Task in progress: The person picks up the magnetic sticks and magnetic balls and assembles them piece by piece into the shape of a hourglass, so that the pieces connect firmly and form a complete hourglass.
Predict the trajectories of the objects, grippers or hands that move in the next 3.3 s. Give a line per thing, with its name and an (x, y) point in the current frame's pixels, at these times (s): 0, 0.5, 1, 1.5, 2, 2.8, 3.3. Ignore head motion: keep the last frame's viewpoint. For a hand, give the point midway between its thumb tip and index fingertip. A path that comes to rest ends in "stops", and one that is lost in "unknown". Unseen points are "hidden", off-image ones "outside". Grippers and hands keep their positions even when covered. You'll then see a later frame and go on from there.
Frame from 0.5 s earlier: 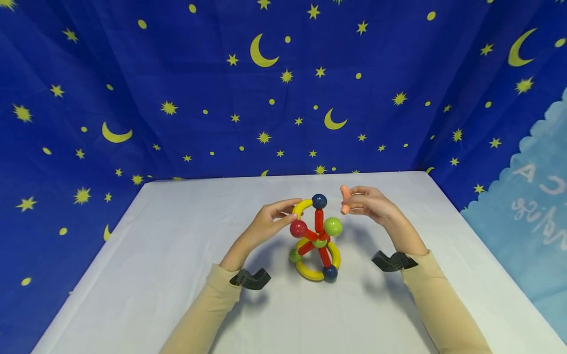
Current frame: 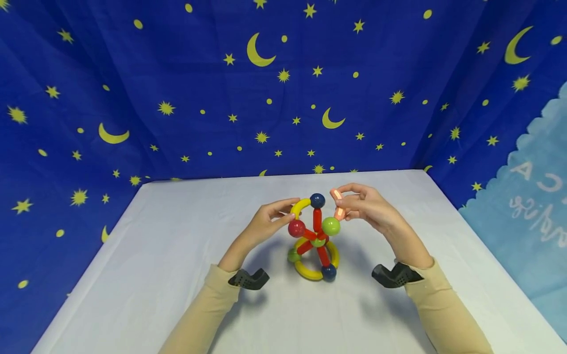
right hand: (333, 199) (330, 200) (328, 201) (324, 196) (316, 210) (325, 216) unknown

